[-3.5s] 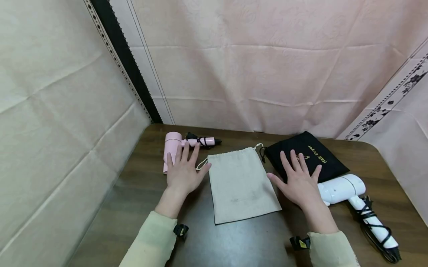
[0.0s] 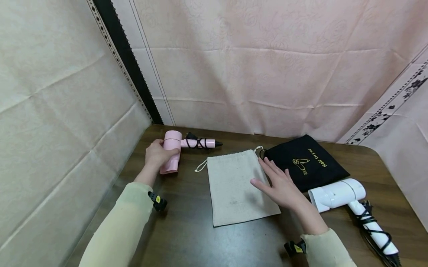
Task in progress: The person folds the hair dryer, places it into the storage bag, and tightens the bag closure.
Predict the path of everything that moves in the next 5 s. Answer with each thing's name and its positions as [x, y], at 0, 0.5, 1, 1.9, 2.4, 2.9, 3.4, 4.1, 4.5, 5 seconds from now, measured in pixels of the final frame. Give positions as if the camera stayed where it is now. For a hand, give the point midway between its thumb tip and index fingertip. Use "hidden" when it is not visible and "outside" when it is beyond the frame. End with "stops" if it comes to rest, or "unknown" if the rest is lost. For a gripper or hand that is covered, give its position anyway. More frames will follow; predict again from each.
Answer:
pink folding hair dryer: [176, 145] [185, 140] [202, 145] [213, 153] [216, 154] [216, 156] [217, 160] [219, 165] [220, 170] [221, 172]
left hand: [169, 145] [179, 140] [196, 145] [208, 151] [210, 153] [211, 154] [207, 153] [205, 154] [211, 168] [214, 171]
right hand: [254, 169] [248, 158] [246, 146] [243, 151] [241, 160] [241, 163] [244, 165] [247, 170] [248, 173] [249, 175]

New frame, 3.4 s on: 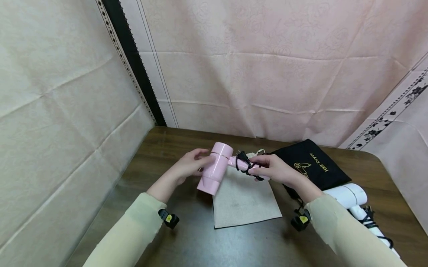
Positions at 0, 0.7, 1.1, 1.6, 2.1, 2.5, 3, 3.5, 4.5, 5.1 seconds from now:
pink folding hair dryer: [220, 162] [222, 167] [223, 171] [223, 173] [222, 171] [221, 173] [222, 174] [222, 175] [224, 180] [226, 182]
left hand: [210, 154] [208, 156] [214, 169] [216, 172] [215, 172] [214, 171] [215, 172] [215, 174] [218, 179] [221, 181]
right hand: [246, 167] [250, 172] [250, 175] [251, 177] [259, 172] [263, 175] [260, 185] [260, 190] [262, 194] [263, 196]

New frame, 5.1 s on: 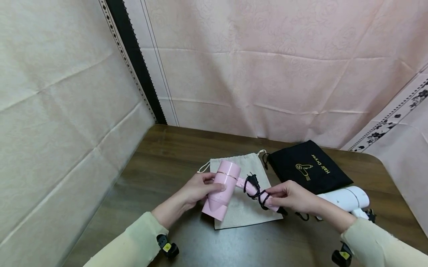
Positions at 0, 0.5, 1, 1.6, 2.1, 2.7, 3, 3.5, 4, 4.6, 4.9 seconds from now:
pink folding hair dryer: [227, 182] [228, 181] [233, 173] [237, 168] [236, 162] [229, 158] [228, 157] [226, 159] [220, 162] [214, 160] [213, 161]
left hand: [222, 182] [223, 180] [226, 169] [229, 164] [227, 157] [218, 153] [216, 152] [216, 153] [209, 156] [204, 154] [202, 155]
right hand: [264, 197] [263, 196] [259, 187] [255, 178] [248, 174] [242, 169] [241, 168] [243, 169] [247, 165] [245, 159] [241, 157]

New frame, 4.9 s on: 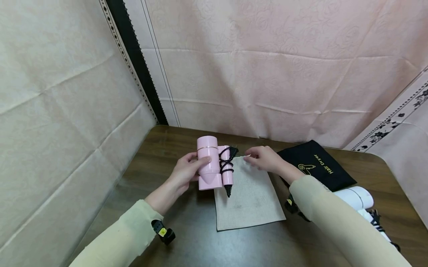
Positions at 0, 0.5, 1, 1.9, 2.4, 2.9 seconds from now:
pink folding hair dryer: [215, 162] [214, 168] [214, 173] [215, 178] [212, 175] [203, 173]
beige drawstring storage bag: [246, 194] [246, 194] [245, 194] [248, 173] [240, 149] [247, 133]
left hand: [203, 155] [203, 162] [205, 167] [206, 171] [202, 168] [194, 166]
right hand: [243, 157] [240, 159] [244, 161] [249, 138] [250, 118] [252, 106]

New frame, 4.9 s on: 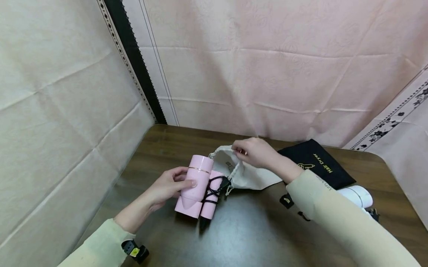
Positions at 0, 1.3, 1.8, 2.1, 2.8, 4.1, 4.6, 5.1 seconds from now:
pink folding hair dryer: [201, 185] [216, 203] [211, 199] [207, 196] [205, 190] [205, 187] [205, 185] [207, 183]
beige drawstring storage bag: [249, 172] [212, 156] [212, 155] [215, 156] [220, 155] stops
left hand: [194, 176] [209, 193] [205, 191] [201, 190] [197, 185] [194, 191] [194, 194] [196, 188]
right hand: [233, 152] [216, 154] [218, 161] [217, 165] [215, 171] [217, 167] stops

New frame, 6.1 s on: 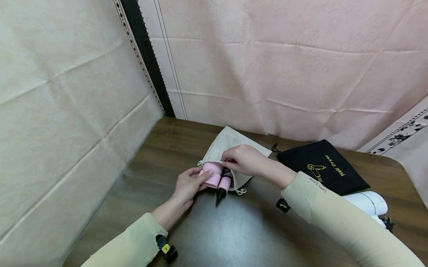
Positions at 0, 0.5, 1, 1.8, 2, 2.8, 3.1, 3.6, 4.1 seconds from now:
pink folding hair dryer: [217, 171] [217, 168] [220, 168] [222, 169] [222, 169] [222, 169] [222, 169] [228, 173] [235, 163]
beige drawstring storage bag: [233, 152] [234, 154] [241, 156] [241, 157] [241, 156] [242, 157] [242, 159] [240, 157] [237, 166]
left hand: [207, 171] [208, 165] [210, 168] [209, 160] [211, 161] [210, 164] [210, 165] [210, 168] [209, 157]
right hand: [223, 164] [221, 165] [224, 162] [228, 160] [229, 161] [243, 178] [249, 197] [254, 190] [266, 164]

